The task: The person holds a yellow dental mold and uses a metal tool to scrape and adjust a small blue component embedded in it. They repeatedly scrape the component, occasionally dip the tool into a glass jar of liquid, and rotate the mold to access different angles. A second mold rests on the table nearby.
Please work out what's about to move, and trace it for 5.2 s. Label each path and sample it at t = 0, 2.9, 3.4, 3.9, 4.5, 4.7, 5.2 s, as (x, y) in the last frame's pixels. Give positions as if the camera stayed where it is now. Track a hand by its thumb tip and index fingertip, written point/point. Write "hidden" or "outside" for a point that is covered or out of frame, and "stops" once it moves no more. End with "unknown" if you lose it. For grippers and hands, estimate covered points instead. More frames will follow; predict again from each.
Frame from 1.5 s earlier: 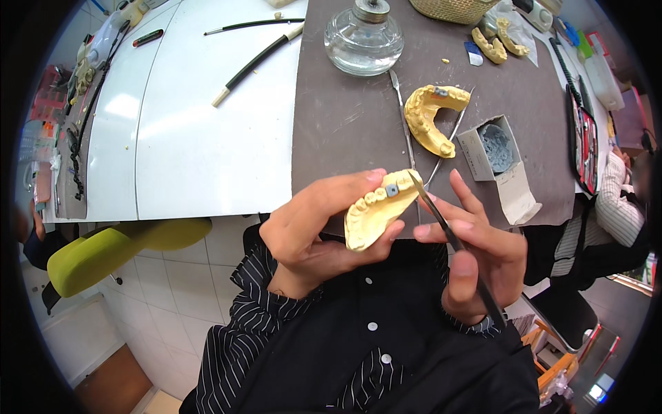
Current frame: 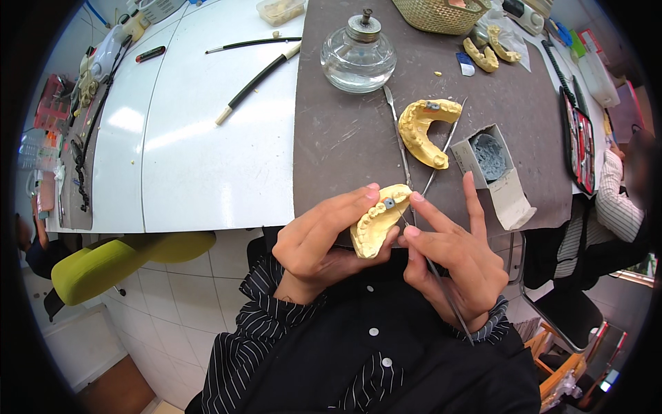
yellow partial dental mold with blue tooth: (379, 219) (381, 200) (389, 186) (343, 152) (343, 160) (350, 164) (345, 195)
flat-handled metal scalpel: (439, 279) hidden (552, 166) (520, 122) stops
double-ended metal wax carver with spoon tip: (446, 146) (446, 146) (446, 146) (450, 140) (530, 197) (638, 252) (487, 135)
left hand: (394, 230)/(374, 194) (391, 211)/(380, 177) (390, 192)/(388, 148) (356, 168)/(328, 116) (363, 175)/(344, 125) (369, 180)/(352, 130) (371, 209)/(346, 152)

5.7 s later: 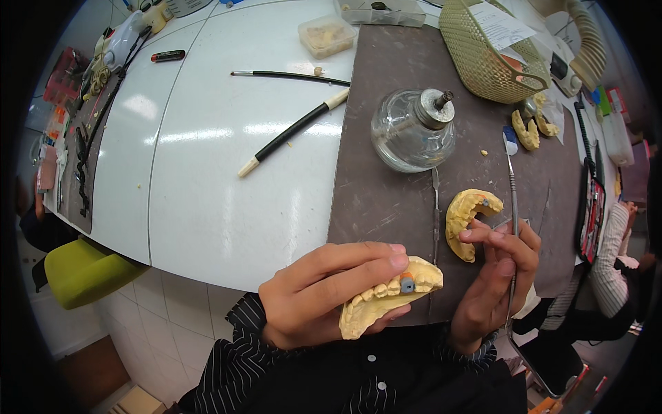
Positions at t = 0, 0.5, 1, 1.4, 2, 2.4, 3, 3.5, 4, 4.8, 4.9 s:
yellow partial dental mold with blue tooth: (389, 296) (385, 285) (377, 267) (375, 270) (383, 282) (385, 283) (379, 286) stops
yellow horseshoe-shaped full dental mold: (457, 219) (457, 219) (475, 193) stops
double-ended metal wax carver with spoon tip: (515, 230) (521, 284) (528, 245) (559, 287) (458, 338) (455, 338) (439, 349) (443, 348) stops
small open cardboard box of blue wax: (511, 236) (511, 236) (529, 232) stops
left hand: (408, 311)/(400, 260) (400, 290)/(388, 243) (394, 286)/(354, 242) (401, 296)/(351, 245) (408, 303)/(353, 262) (403, 298)/(364, 267) (399, 298)/(355, 273) (400, 301)/(358, 269) unknown
right hand: (506, 265)/(500, 237) (470, 279)/(477, 273) (501, 237)/(509, 227) (578, 317)/(576, 234) (446, 325)/(454, 316) (439, 319)/(446, 313) (423, 330)/(433, 324) (428, 327)/(440, 322) (424, 329)/(433, 324) (427, 328)/(439, 324) (428, 328)/(440, 324)

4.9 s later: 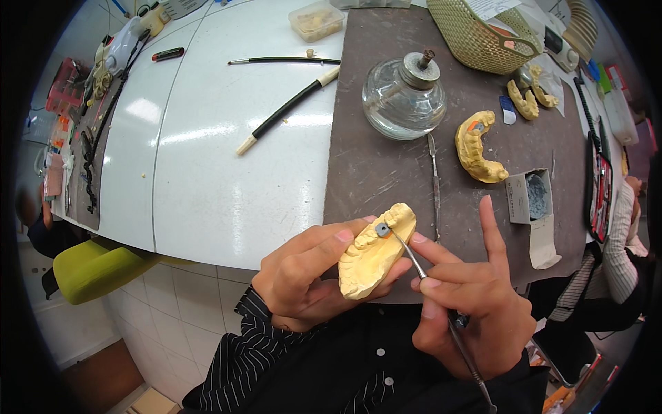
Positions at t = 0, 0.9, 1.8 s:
double-ended metal wax carver with spoon tip: (447, 313) (431, 319) (427, 321)
left hand: (397, 271)/(347, 235) (414, 273)/(375, 236) (396, 270)/(360, 238)
right hand: (430, 296)/(441, 288) (416, 297)/(419, 290) (411, 300)/(420, 292)

